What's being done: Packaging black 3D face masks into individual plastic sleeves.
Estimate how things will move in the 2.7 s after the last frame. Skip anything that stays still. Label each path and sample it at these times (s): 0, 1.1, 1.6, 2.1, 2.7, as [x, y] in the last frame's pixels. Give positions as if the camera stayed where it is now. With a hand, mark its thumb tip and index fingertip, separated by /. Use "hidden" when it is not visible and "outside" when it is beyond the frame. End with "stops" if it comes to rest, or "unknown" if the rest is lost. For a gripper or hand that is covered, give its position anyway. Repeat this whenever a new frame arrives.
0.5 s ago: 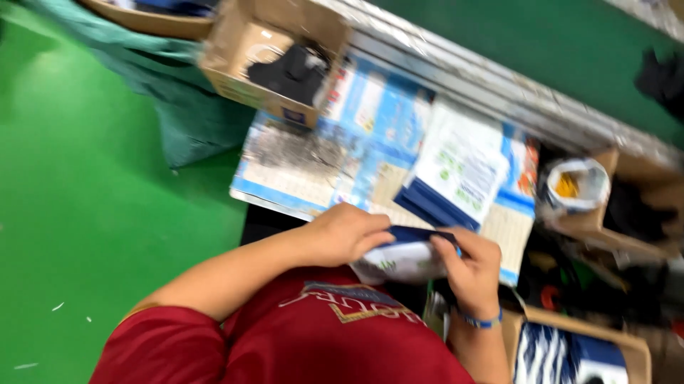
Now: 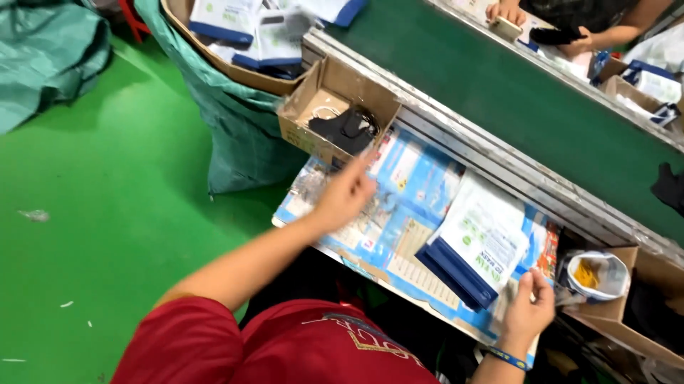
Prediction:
left hand: [369, 185]/[369, 151] [367, 215]/[365, 196] [366, 215]/[365, 198] [362, 218]/[363, 199] [355, 217]/[355, 201]
right hand: [528, 276]/[532, 270] [509, 272]/[508, 265] [509, 271]/[509, 265] [529, 271]/[532, 259] [603, 143]/[632, 146]

